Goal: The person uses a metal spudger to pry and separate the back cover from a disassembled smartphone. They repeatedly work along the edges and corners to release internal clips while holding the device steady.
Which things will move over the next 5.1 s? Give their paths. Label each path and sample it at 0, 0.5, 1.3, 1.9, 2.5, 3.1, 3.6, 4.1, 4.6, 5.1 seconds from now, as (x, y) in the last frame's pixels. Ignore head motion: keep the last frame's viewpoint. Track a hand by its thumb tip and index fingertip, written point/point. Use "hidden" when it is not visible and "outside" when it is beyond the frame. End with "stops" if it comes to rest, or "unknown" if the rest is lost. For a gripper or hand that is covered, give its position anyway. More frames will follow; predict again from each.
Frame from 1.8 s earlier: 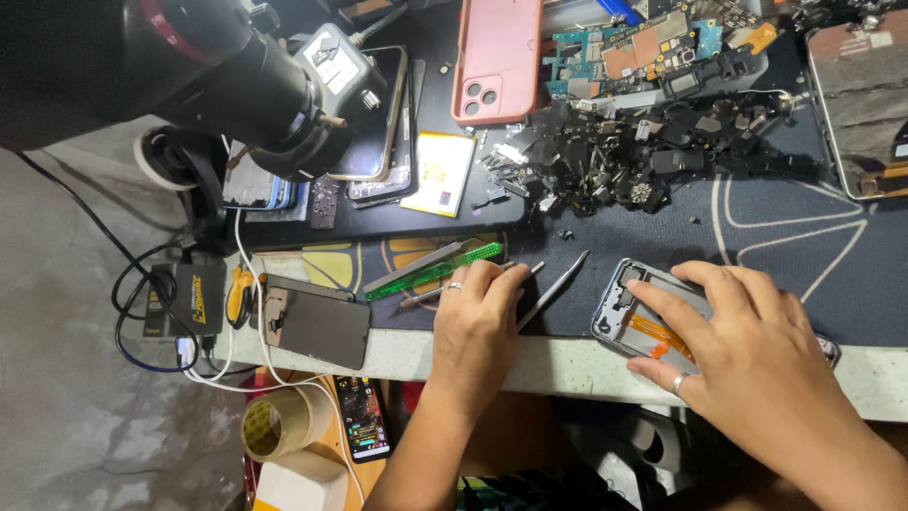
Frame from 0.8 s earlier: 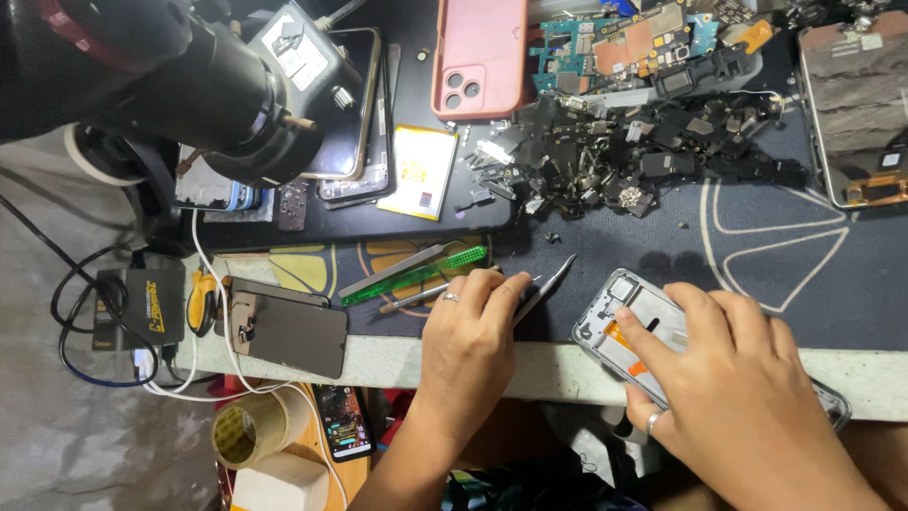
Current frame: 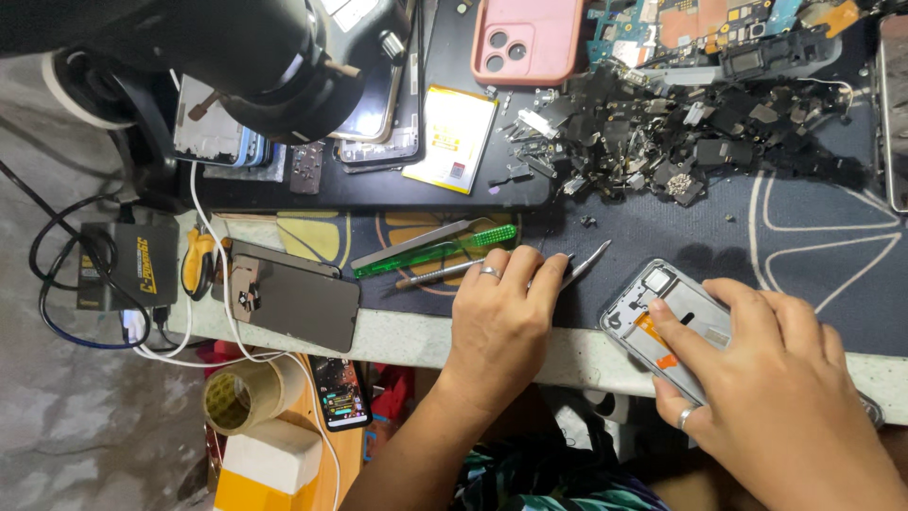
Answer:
disassembled smartphone frame: (717, 348) (710, 351) (716, 352) (719, 346) (749, 378) stops
silver screwdriver with red cap: (556, 264) (560, 266) (560, 266) (563, 261) (570, 274) (561, 286) (550, 294) stops
flat double-ended metal spudger: (570, 278) (570, 278) (570, 278) (570, 278) (570, 278) (579, 277) (564, 284) (552, 271) (557, 272) (561, 264)
left hand: (547, 290)/(559, 254) (555, 278)/(557, 260) (558, 274)/(557, 264) (561, 271)/(557, 264) (559, 279)/(555, 255) (554, 303)/(549, 277) (542, 304)/(537, 291) (540, 302)/(538, 271) stops
right hand: (666, 388)/(662, 315) (669, 391)/(664, 317) (667, 394)/(665, 304) (666, 385)/(663, 300) (793, 271)/(813, 256) (720, 351)/(731, 323) (683, 319)/(687, 291) (656, 323)/(666, 312) (853, 97)/(876, 102) outside

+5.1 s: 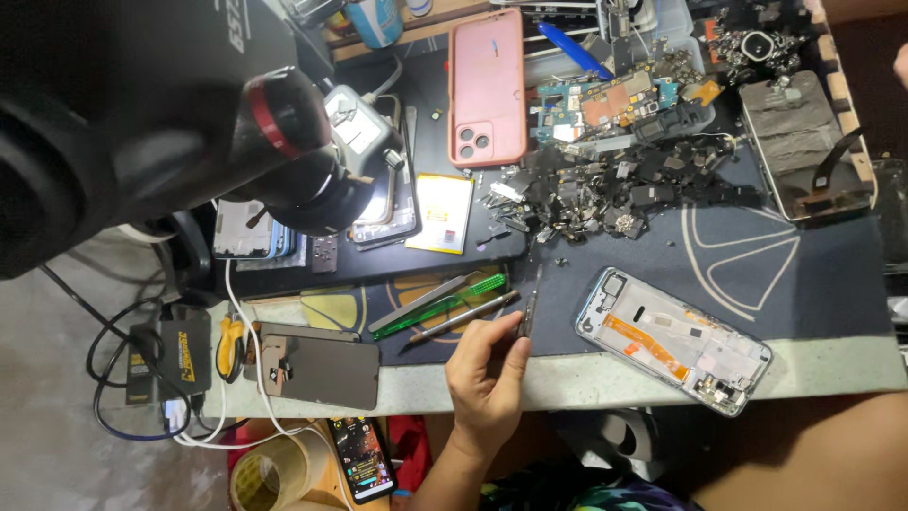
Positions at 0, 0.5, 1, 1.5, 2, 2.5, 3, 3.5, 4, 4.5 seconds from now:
silver screwdriver with red cap: (524, 326) (526, 327) (542, 319) (563, 319) (562, 321) (488, 325) (439, 373) (492, 369) (517, 366) (551, 338)
flat double-ended metal spudger: (531, 305) (537, 310) (551, 305) (580, 311) (586, 317) (586, 321) (512, 332) (516, 325) (530, 317) (548, 307)
left hand: (524, 341)/(516, 317) (523, 344)/(519, 308) (544, 323)/(547, 312) (582, 332)/(574, 314) (568, 318)/(565, 321) (502, 305)/(506, 311) (416, 329)/(429, 336) (474, 325)/(494, 327) (518, 325)/(528, 324) (561, 317)/(554, 319)
right hand: (841, 141)/(849, 145) (721, 241)/(734, 233) (812, 37)/(839, 35) (590, 293)/(581, 284) (593, 303)/(583, 302) (617, 276)/(609, 279) (547, 310)/(552, 304) (563, 311)/(549, 305) (550, 340)/(536, 300) (587, 333)/(570, 308)

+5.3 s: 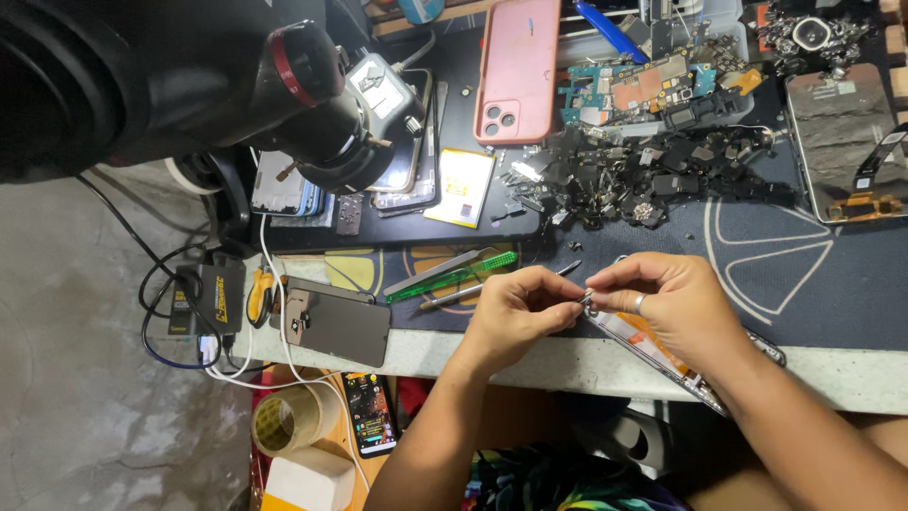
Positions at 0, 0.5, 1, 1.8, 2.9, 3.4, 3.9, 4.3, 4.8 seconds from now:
disassembled smartphone frame: (670, 345) (670, 345) (670, 345) (670, 345) (670, 345) (670, 345) (679, 319) (688, 316) (689, 310)
silver screwdriver with red cap: (573, 304) (576, 296) (573, 295) (566, 300) (452, 355) (488, 320) (543, 302) (543, 297) (545, 289)
left hand: (574, 309)/(577, 297) (574, 292)/(579, 284) (579, 294)/(583, 282) (588, 301)/(589, 297) (440, 305)/(453, 312) (494, 317)/(497, 307) (555, 309)/(546, 279) (555, 302)/(550, 273) (547, 303)/(539, 286)
right hand: (602, 301)/(593, 287) (609, 285)/(604, 265) (597, 286)/(613, 243) (841, 73)/(861, 45) (559, 293)/(565, 286) (687, 294)/(696, 274) (648, 378)/(629, 301) (663, 393)/(644, 313) (665, 396)/(637, 304)

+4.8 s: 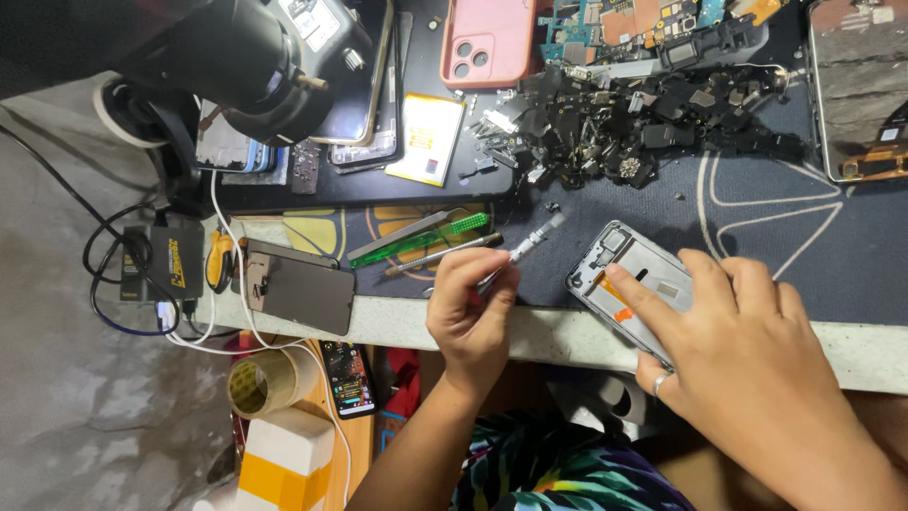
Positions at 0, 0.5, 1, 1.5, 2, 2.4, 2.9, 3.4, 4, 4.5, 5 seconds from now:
disassembled smartphone frame: (653, 295) (649, 286) (643, 280) (638, 282) (638, 286) (641, 285) (646, 286) (646, 292) (676, 296) (685, 294) (668, 286)
silver screwdriver with red cap: (511, 258) (487, 263) (509, 282) (513, 289) (535, 291) (537, 291) (534, 289) (503, 300) (530, 298) (515, 267) (529, 271)
left hand: (515, 273)/(502, 256) (491, 270)/(447, 255) (522, 286)/(485, 277) (536, 292)/(496, 285) (556, 291)/(516, 281) (559, 292)/(517, 280) (562, 291)/(516, 279) (531, 309)/(467, 307) (525, 313)/(524, 294) (509, 274)/(508, 260) (527, 280)/(521, 263)
right hand: (645, 372)/(616, 272) (649, 371)/(617, 271) (650, 368)/(616, 271) (648, 366)/(631, 267) (646, 367)/(628, 272) (645, 366)/(626, 271) (646, 366)/(619, 273) (650, 368)/(619, 274) (679, 373)/(646, 279) (689, 374)/(656, 275) (655, 334)/(680, 227)

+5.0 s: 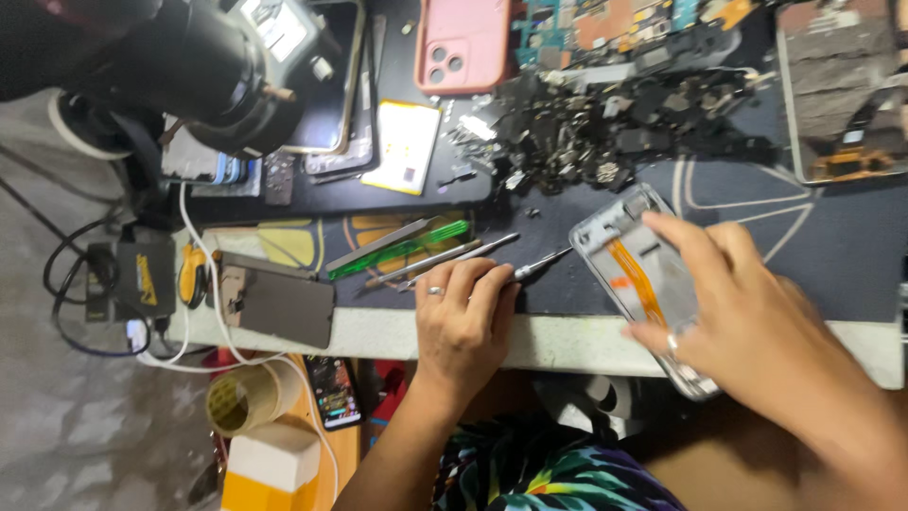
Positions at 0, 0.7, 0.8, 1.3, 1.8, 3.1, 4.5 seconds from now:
disassembled smartphone frame: (653, 291) (640, 284) (640, 286) (650, 287) (605, 227) (669, 269) (637, 299)
silver screwdriver with red cap: (514, 277) (493, 282) stops
left hand: (512, 285)/(506, 268) (582, 345)/(582, 330) (601, 349)/(600, 329) (643, 396)/(635, 333) (562, 263)/(550, 240) (596, 232)/(575, 168) (469, 296)/(465, 285)
right hand: (640, 336)/(662, 229) (659, 260)/(658, 215) (660, 260)/(656, 215) (666, 259)/(659, 212) (725, 250)/(680, 233) (731, 252)/(744, 299) (700, 329)/(611, 265)

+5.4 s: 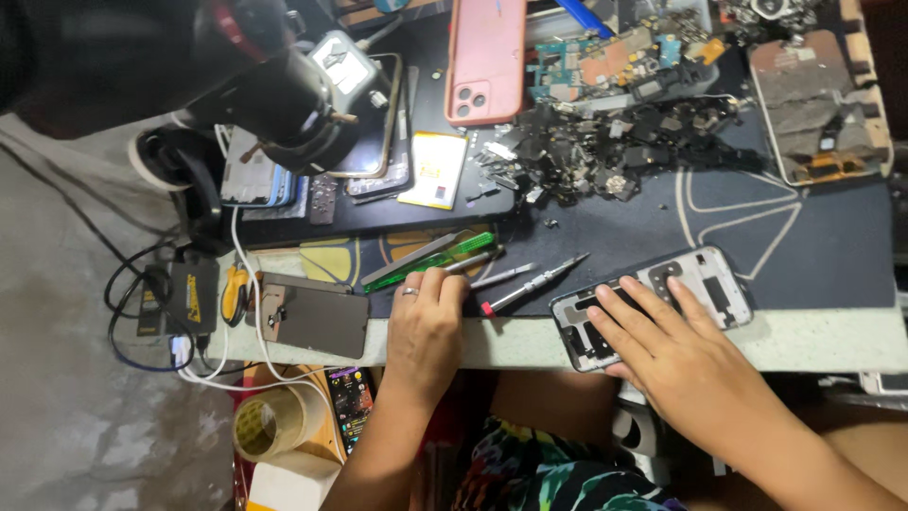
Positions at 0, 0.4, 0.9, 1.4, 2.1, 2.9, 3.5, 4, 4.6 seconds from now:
disassembled smartphone frame: (651, 308) (647, 310) (647, 312) (647, 316) (649, 317) (638, 311) (633, 333) (634, 336) (623, 339)
flat double-ended metal spudger: (482, 282) (493, 294) (486, 305) (483, 337) (493, 346) (402, 363) (478, 357) (512, 372) (520, 393)
left hand: (454, 302)/(463, 284) (497, 307)/(488, 277) (481, 287)/(473, 274) (487, 289)/(475, 285) (496, 291)/(487, 289) (421, 343)/(454, 290) (524, 320)/(523, 310) (543, 336)/(548, 323) (540, 356)/(544, 337)
right hand: (610, 372)/(591, 306) (599, 382)/(593, 312) (602, 378)/(603, 335) (626, 335)/(584, 290) (860, 56)/(859, 65) (629, 382)/(610, 291) (600, 384)/(609, 301) (599, 381)/(609, 302) (587, 385)/(606, 309)

